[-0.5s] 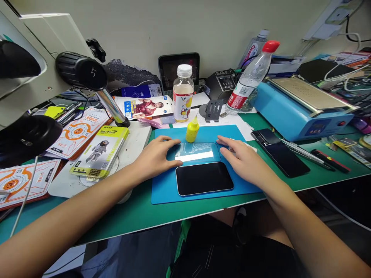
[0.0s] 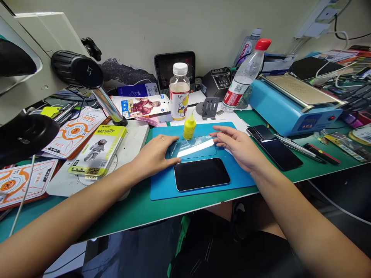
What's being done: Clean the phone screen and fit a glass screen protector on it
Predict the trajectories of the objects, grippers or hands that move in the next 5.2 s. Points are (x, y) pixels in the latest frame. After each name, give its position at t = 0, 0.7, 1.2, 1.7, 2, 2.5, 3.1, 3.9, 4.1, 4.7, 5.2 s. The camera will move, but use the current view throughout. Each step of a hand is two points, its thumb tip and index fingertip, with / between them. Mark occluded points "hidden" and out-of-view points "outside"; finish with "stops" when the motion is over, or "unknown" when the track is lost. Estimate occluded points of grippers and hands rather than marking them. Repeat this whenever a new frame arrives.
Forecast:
clear glass screen protector: (193, 147) (197, 149) (196, 150) (195, 147) (187, 147) (178, 145) (184, 147) (191, 159) (191, 160) (194, 165) (196, 157)
left hand: (179, 158)/(179, 139) (181, 159)/(183, 138) (183, 159)/(185, 140) (190, 161)/(181, 125) (191, 169)/(190, 133) (190, 174)/(188, 127) (189, 172)/(188, 126) (190, 173)/(198, 136) (190, 174)/(198, 139) (192, 180)/(200, 147) (192, 177)/(195, 141)
right hand: (215, 132)/(211, 127) (205, 156)/(207, 127) (201, 161)/(198, 133) (200, 161)/(202, 128) (190, 168)/(193, 132) (181, 182)/(182, 140) (202, 192)/(195, 143) (211, 179)/(205, 167) (211, 176)/(202, 167) (205, 178)/(199, 153) (217, 170)/(203, 157)

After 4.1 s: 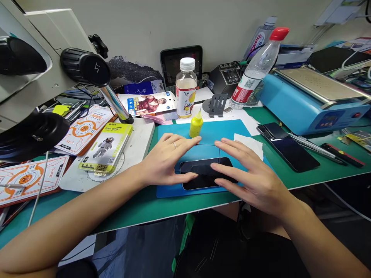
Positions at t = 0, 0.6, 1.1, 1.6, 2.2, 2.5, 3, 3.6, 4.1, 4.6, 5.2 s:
clear glass screen protector: (199, 160) (202, 164) (203, 157) (202, 157) (213, 171) (215, 171) (212, 170) (208, 160) (205, 159) stops
black smartphone with silver rim: (207, 174) (207, 174) (207, 174) (207, 174) (207, 174) (207, 174) (209, 169) (204, 160) stops
left hand: (197, 173)/(206, 138) (199, 180)/(208, 146) (200, 177)/(203, 140) (199, 178)/(203, 140) (206, 191)/(207, 154) (203, 191)/(202, 152) (198, 189)/(201, 154) (191, 171)/(193, 143) (189, 176)/(186, 146) (186, 174)/(185, 150) (186, 174)/(184, 151)
right hand: (219, 176)/(210, 167) (213, 178)/(207, 152) (227, 171)/(211, 156) (232, 164)/(211, 168) (218, 183)/(212, 153) (234, 178)/(228, 151) (229, 177)/(223, 151) (220, 170)/(215, 145) (222, 166)/(213, 145) (222, 170)/(215, 145) (224, 168)/(216, 144)

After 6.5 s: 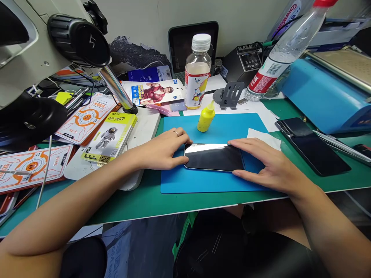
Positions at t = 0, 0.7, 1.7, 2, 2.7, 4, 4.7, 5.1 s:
left hand: (189, 158)/(192, 147) (191, 159)/(192, 147) (191, 159)/(193, 148) (191, 159)/(193, 148) (194, 171)/(192, 148) stops

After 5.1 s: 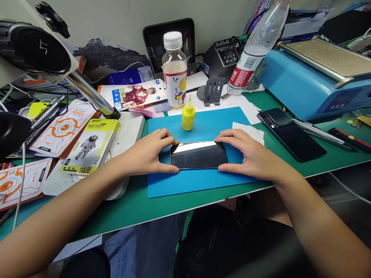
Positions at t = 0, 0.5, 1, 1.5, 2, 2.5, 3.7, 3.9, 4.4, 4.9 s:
right hand: (218, 167)/(214, 142) (218, 166)/(212, 142) (219, 166)/(213, 142) (218, 166)/(212, 141) (218, 165)/(213, 141) (218, 165)/(213, 140) (222, 164)/(214, 141) (222, 165)/(214, 142) (222, 165)/(214, 141) (222, 173)/(216, 131)

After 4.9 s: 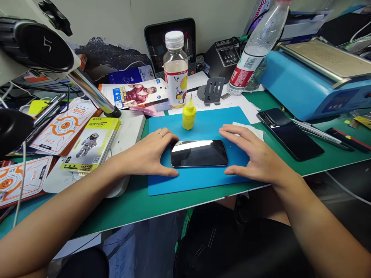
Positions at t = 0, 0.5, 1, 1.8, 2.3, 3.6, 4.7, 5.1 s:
white cleaning wipe: (250, 130) (250, 130) (250, 130) (250, 130) (250, 130) (236, 134) (181, 152) (211, 153)

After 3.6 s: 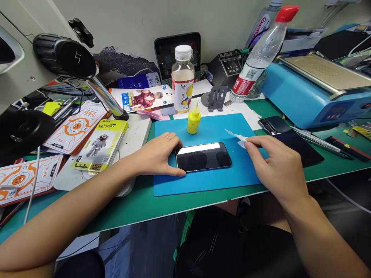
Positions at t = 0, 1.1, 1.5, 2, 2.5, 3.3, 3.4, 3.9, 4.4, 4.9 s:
white cleaning wipe: (239, 140) (188, 155) (216, 157) (209, 152) (194, 158) (220, 151) (212, 151) (199, 155) (215, 144) (183, 159)
left hand: (186, 173)/(180, 151) (187, 173)/(180, 152) (187, 174)/(180, 152) (186, 175)/(180, 152) (187, 174)/(180, 152) (187, 175)/(180, 151) (186, 176)/(180, 152) (187, 175)/(180, 152) (188, 176)/(179, 152) (186, 183)/(188, 145)
right hand: (246, 143)/(241, 142) (168, 211)/(179, 161) (207, 197)/(213, 158) (198, 190)/(205, 153) (177, 215)/(184, 165) (209, 186)/(215, 150) (195, 192)/(206, 151) (185, 200)/(192, 158) (198, 176)/(205, 144) (174, 212)/(178, 165)

